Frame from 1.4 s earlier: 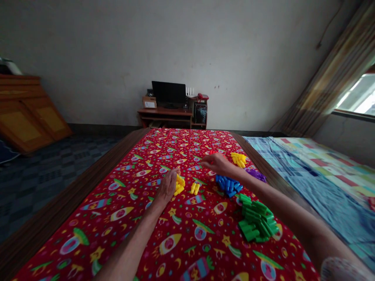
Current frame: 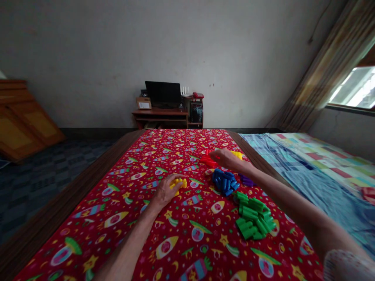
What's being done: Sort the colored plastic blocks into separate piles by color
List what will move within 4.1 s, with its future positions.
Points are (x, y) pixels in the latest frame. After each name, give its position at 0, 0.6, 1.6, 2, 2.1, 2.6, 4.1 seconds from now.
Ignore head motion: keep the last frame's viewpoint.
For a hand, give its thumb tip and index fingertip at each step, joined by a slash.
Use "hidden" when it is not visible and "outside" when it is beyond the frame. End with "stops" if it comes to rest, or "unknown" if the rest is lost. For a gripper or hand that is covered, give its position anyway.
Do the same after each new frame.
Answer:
yellow plastic block: (179, 183) (172, 183) (175, 183) (172, 184) (176, 175) (243, 150) hidden
yellow plastic block: (176, 193) (176, 193) (176, 193) (176, 193) (176, 193) (176, 193) (173, 184)
left hand: (182, 182)/(182, 179) (179, 179)/(180, 174) (172, 174)/(174, 167) (165, 172)/(167, 164) (167, 173)/(170, 165) (173, 175)/(178, 172) (157, 170)/(162, 166)
right hand: (212, 159)/(212, 163) (212, 153)/(207, 150) (194, 170)/(194, 173) (172, 187)/(168, 188) (177, 179)/(174, 180) (240, 147)/(238, 148) (176, 187)/(173, 187)

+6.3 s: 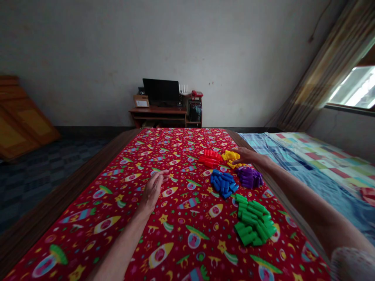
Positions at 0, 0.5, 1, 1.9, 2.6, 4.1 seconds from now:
left hand: (163, 174)/(168, 173) (163, 174)/(168, 173) (164, 175)/(168, 173) (163, 175)/(168, 172) (164, 175)/(169, 172) (153, 214)/(162, 206)
right hand: (234, 162)/(230, 153) (235, 163)/(230, 152) (233, 158)/(229, 149) (224, 160)/(211, 148) (229, 152)/(224, 146) (170, 216)/(170, 218)

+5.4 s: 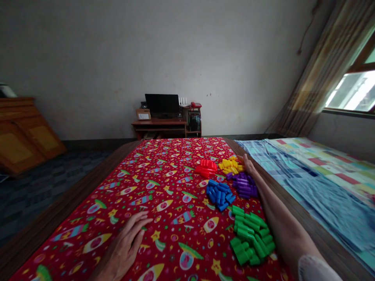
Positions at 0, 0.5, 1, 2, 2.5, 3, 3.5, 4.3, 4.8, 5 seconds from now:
pile of multicolored plastic blocks: (233, 195) (224, 195) (211, 206) (185, 191) (183, 194) (173, 203) (151, 211) (140, 229) (152, 223) (145, 229)
left hand: (142, 230)/(152, 221) (143, 230)/(153, 221) (144, 231)/(157, 219) (198, 213)/(197, 206) (189, 172)/(190, 168) (156, 189)/(160, 182) (167, 240)/(173, 222) (111, 199)/(117, 184) (175, 174)/(176, 168) (166, 187)/(171, 182)
right hand: (243, 153)/(235, 156) (209, 155)/(201, 161) (220, 158)/(216, 161) (234, 173)/(228, 170) (222, 169)/(219, 176) (199, 159)/(196, 163) (156, 179)/(148, 188) (175, 195)/(172, 182) (228, 176)/(229, 170) (228, 175)/(229, 170)

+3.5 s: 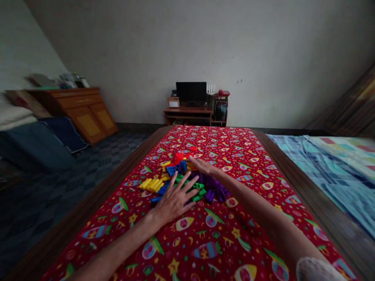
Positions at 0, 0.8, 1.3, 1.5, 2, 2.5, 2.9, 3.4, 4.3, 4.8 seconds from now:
pile of multicolored plastic blocks: (183, 180) (177, 188) (181, 190) (177, 193) (174, 187) (173, 182) (173, 187) (174, 187) (174, 186) (175, 189)
left hand: (196, 202)/(200, 191) (157, 164)/(159, 156) (201, 156)/(202, 151) (194, 165)/(197, 162) (187, 217)/(195, 199) (172, 165)/(170, 154) (170, 179)/(173, 164) (173, 174)/(174, 162) (171, 158)/(171, 155) (174, 178)/(176, 166)
right hand: (190, 155)/(181, 162) (203, 170)/(200, 160) (252, 165)/(253, 160) stops

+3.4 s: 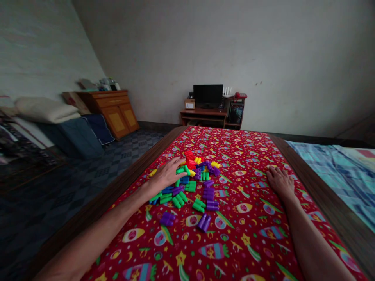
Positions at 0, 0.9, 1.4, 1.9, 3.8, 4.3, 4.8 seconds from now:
pile of multicolored plastic blocks: (186, 184) (186, 183) (187, 186) (182, 177) hidden (173, 184) (177, 180)
left hand: (187, 171)/(188, 160) (185, 156)/(186, 153) (187, 175)/(190, 164) (199, 187)/(203, 181) unknown

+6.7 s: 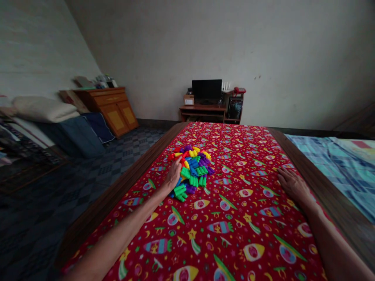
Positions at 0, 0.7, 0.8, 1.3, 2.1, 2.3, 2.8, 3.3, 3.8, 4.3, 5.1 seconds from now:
pile of multicolored plastic blocks: (191, 171) (210, 177) (211, 177) (220, 179) (225, 183) (228, 182) (227, 181) (229, 183) (225, 181) (222, 178) (220, 171)
left hand: (180, 164)/(184, 157) (179, 142)/(182, 143) (184, 142)/(188, 143) (219, 153)/(225, 154) (243, 159)/(247, 163) (233, 168)/(240, 164) (214, 223)/(216, 177) (218, 217)/(220, 180) (219, 186)/(216, 162) (207, 165)/(209, 158) (224, 203)/(229, 180)
right hand: (279, 176)/(276, 170) (278, 175)/(276, 170) (278, 175)/(276, 170) (279, 174)/(276, 169) (278, 174)/(276, 169) (280, 173)/(276, 168) (241, 151)/(238, 158) (251, 162)/(244, 161) (232, 202)/(226, 178) (233, 201)/(228, 179) (233, 175)/(230, 161)

